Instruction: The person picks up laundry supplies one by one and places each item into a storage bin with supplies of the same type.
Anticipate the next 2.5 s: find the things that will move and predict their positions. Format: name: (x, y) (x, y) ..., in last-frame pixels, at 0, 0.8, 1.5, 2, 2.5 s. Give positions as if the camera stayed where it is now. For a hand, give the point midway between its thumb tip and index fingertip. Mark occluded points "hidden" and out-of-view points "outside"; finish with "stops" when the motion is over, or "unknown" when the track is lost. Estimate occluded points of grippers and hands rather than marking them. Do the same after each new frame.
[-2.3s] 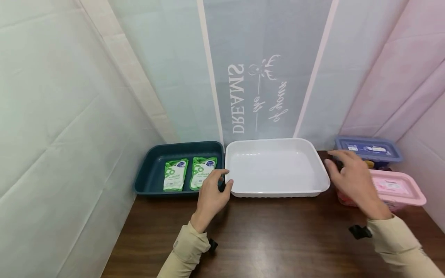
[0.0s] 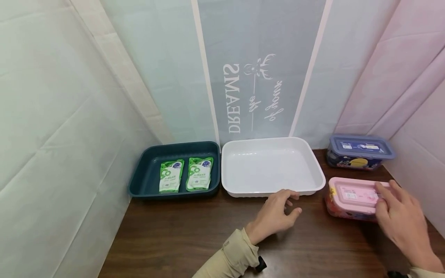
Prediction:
pink laundry pod box: (362, 199) (353, 209) (342, 212) (335, 212) (327, 212)
right hand: (388, 192) (377, 199) (365, 204) (357, 205) (350, 206)

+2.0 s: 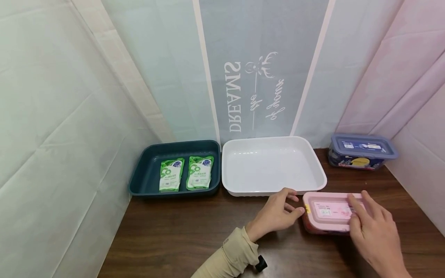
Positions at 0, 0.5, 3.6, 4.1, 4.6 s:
pink laundry pod box: (338, 213) (331, 213) (320, 203) (312, 189) (293, 177)
left hand: (306, 204) (305, 206) (290, 197) (280, 182) (263, 170)

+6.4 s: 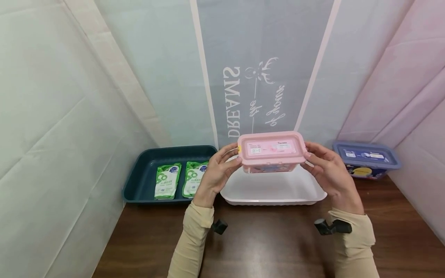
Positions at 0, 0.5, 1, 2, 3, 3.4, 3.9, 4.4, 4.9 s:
pink laundry pod box: (272, 152) (265, 150) (264, 153) (262, 155) stops
right hand: (307, 149) (298, 149) (293, 151) (292, 154) (290, 158) (290, 156) (291, 156) (293, 157) (307, 150)

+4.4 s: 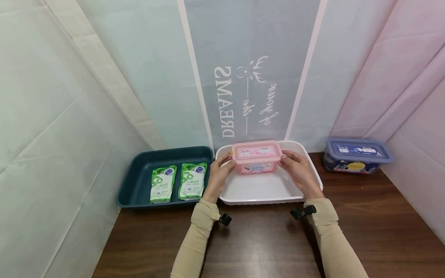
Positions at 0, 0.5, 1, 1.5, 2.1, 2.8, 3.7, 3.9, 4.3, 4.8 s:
blue laundry pod box: (357, 154) (357, 154) (357, 154) (357, 154) (357, 157) (359, 163) (362, 178) (362, 181) (363, 187) (364, 195)
left hand: (236, 158) (237, 156) (244, 157) (251, 160) (262, 168) (275, 176) (279, 180) (281, 181) (288, 185) (297, 194)
right hand: (287, 155) (300, 147) (329, 141) (360, 143) (366, 147) (369, 155) (373, 170) (373, 173) (375, 180) (374, 190)

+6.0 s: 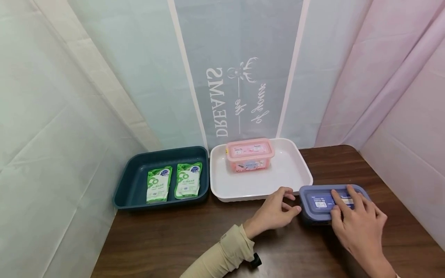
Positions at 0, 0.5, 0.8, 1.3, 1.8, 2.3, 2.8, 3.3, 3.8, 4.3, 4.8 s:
blue laundry pod box: (334, 205) (322, 209) (315, 210) (301, 211) (292, 212) (282, 213) (270, 214) (269, 211) (265, 202) (261, 192) (259, 183)
left hand: (302, 203) (299, 208) (293, 209) (279, 210) (267, 212) (256, 212) (245, 212) (243, 210) (237, 199) (232, 188) (229, 179)
right hand: (343, 200) (327, 206) (318, 207) (334, 202) (324, 206) (311, 210) (301, 212) (300, 208) (299, 197) (296, 187) (293, 176)

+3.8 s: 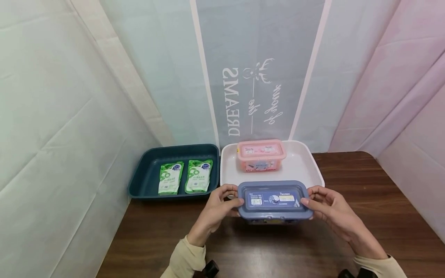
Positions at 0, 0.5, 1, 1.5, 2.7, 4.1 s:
blue laundry pod box: (274, 202) (271, 192) (269, 183) (267, 174) (266, 170) (266, 175)
left hand: (246, 198) (242, 186) (239, 177) (239, 169) (242, 167) (244, 172)
right hand: (309, 200) (307, 190) (304, 178) (300, 169) (295, 165) (294, 169)

